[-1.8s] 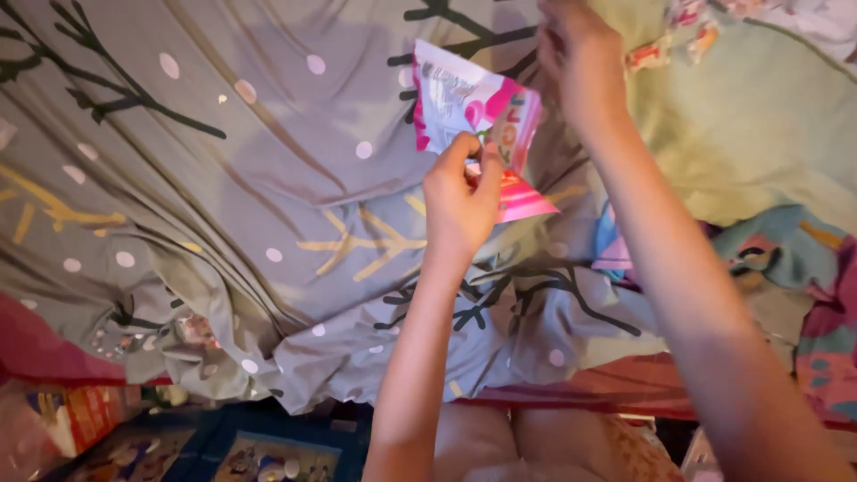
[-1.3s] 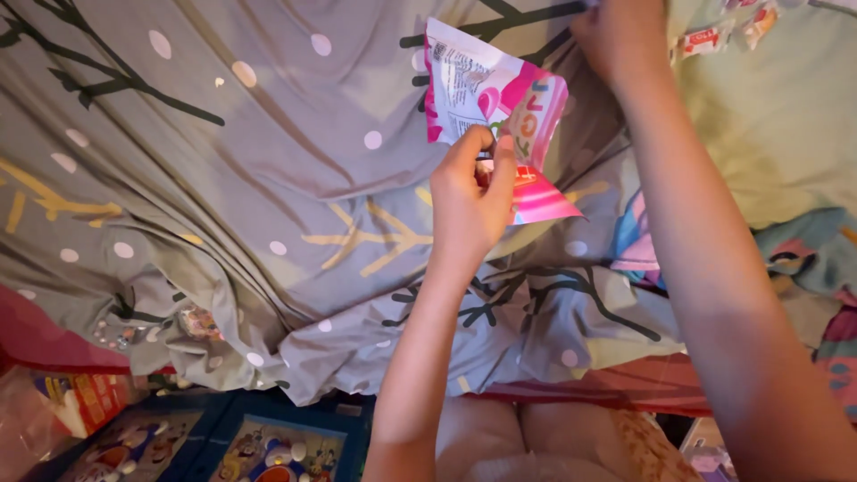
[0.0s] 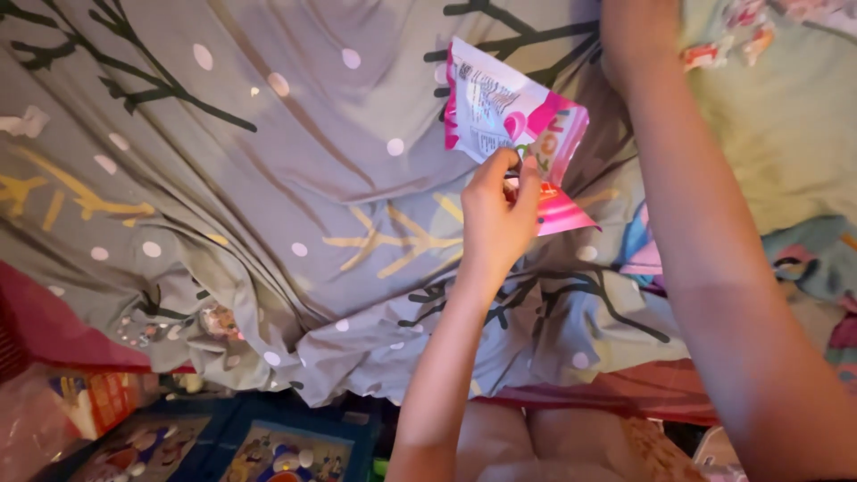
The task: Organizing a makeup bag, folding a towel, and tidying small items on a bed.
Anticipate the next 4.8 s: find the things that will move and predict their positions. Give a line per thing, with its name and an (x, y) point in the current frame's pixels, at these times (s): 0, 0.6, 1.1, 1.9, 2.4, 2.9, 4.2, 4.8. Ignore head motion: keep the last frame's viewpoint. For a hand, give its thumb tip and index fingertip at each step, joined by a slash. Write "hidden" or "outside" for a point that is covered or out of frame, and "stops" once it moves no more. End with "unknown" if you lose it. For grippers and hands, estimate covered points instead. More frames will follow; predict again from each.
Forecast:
pink and white snack bag: (516, 131) (524, 156) (518, 162) (508, 138) (528, 148) (519, 140) (516, 133) (538, 148)
red and white candy wrapper: (700, 56) (700, 56) (644, 66) (568, 169) hidden hidden hidden hidden
orange and white candy wrapper: (758, 43) (758, 43) (758, 43) (758, 43) (690, 60) (603, 155) hidden hidden
pink and white candy wrapper: (741, 15) (741, 15) (741, 15) (741, 15) (741, 15) (741, 15) (603, 164) hidden
left hand: (532, 160)/(525, 173) (546, 186)/(538, 192) (531, 187)/(520, 187) (531, 168)/(520, 178) (526, 170)/(518, 176) (521, 165)/(517, 170) (529, 165)/(520, 170) (536, 168)/(525, 174)
right hand: (608, 6)/(608, 1) (563, 175)/(581, 163) (622, 104)/(622, 87) (564, 180)/(579, 154) (667, 91)/(700, 45) (587, 132)/(609, 122) (560, 160)/(586, 128) (714, 52)/outside

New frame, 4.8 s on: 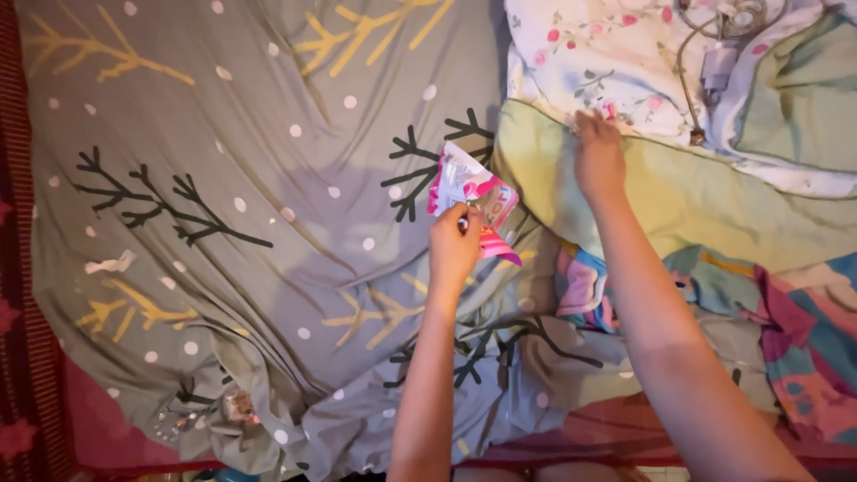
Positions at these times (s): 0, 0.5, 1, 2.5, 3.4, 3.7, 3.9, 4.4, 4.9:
pink and white snack bag: (474, 198) (472, 201) (465, 198) (476, 191) (468, 186) (487, 218) (473, 260) (499, 267) (484, 298)
orange and pink candy wrapper: (577, 129) (577, 129) (577, 129) (597, 129) hidden hidden hidden hidden hidden
left hand: (474, 209)/(470, 215) (477, 211)/(472, 219) (476, 210)/(472, 219) (480, 205)/(475, 215) (478, 212)/(474, 218) (481, 235)/(477, 230) (454, 228)/(451, 204) (484, 327)/(465, 249) (477, 273)/(447, 246)
right hand: (581, 145)/(576, 114) (591, 138)/(592, 132) (499, 199)/(500, 188) (586, 142)/(590, 128) (494, 218)/(488, 204) (526, 235)/(501, 208) (518, 235)/(513, 231) (515, 270)/(522, 240) (504, 289)/(506, 274)

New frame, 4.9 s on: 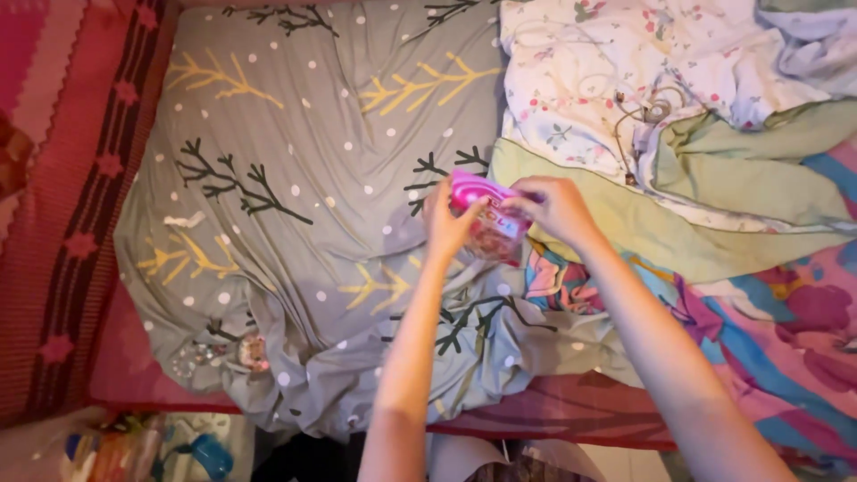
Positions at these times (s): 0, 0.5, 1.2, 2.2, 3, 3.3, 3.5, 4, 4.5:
pink and white snack bag: (489, 220) (509, 223) (499, 225) (507, 234) (497, 238) (496, 237) (484, 244) (418, 303) (335, 424)
left hand: (485, 204)/(466, 185) (508, 243)/(492, 213) (495, 245)/(481, 224) (499, 239)/(500, 205) (497, 233)/(495, 216) (487, 240)/(488, 218) (471, 234)/(469, 217) (388, 287)/(379, 274) (290, 432)/(278, 417)
right hand: (506, 204)/(508, 198) (510, 213)/(505, 212) (504, 246)/(505, 243) (526, 241)/(520, 237) (507, 245)/(508, 238) (510, 228)/(508, 221) (492, 219)/(495, 208) (423, 278)/(422, 268) (322, 392)/(329, 384)

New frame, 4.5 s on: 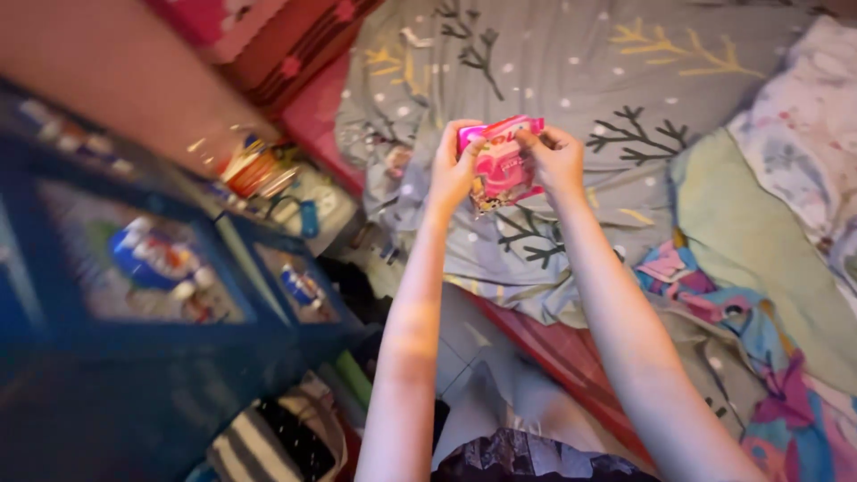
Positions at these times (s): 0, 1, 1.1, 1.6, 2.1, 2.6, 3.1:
pink and white snack bag: (502, 163) (162, 404) (142, 443) outside outside outside outside
left hand: (482, 138)/(479, 127) (112, 432)/(81, 433) (98, 476)/(75, 477) outside outside outside outside
right hand: (521, 132)/(521, 137) (171, 354)/(185, 350) (145, 407)/(150, 399) outside outside outside outside

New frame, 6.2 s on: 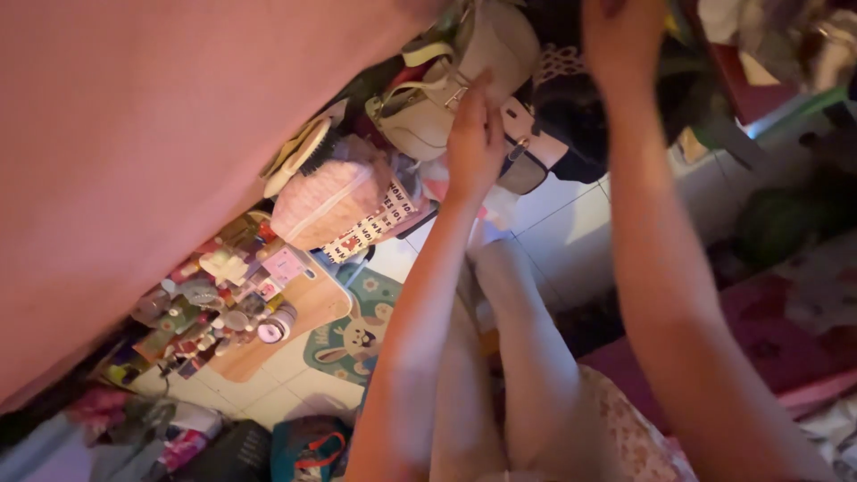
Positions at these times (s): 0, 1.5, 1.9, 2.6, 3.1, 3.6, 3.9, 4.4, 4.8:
left hand: (494, 100)/(485, 69) outside outside outside outside outside outside outside outside
right hand: outside/(598, 3) outside outside outside outside outside outside unknown

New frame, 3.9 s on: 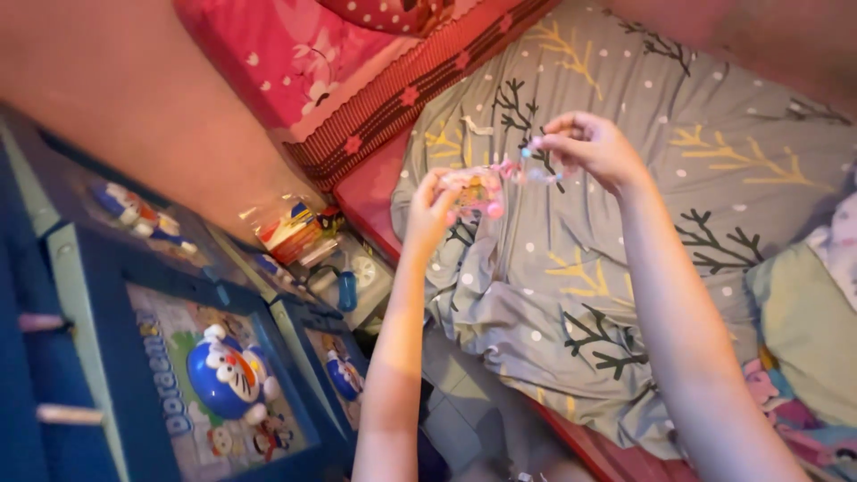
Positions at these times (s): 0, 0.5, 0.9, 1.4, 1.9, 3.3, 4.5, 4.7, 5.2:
pink toy keychain with bead loop: (475, 191) (459, 203) (397, 257) (275, 475) outside hidden hidden hidden hidden
left hand: (454, 185)/(456, 175) (449, 198)/(440, 194) (376, 267)/(354, 251) outside outside (433, 337)/(390, 358) outside outside outside
right hand: (547, 140)/(544, 136) (456, 188)/(448, 176) (397, 232)/(396, 241) (254, 448)/(269, 444) (271, 468)/(274, 458) (418, 311)/(403, 320) outside outside outside

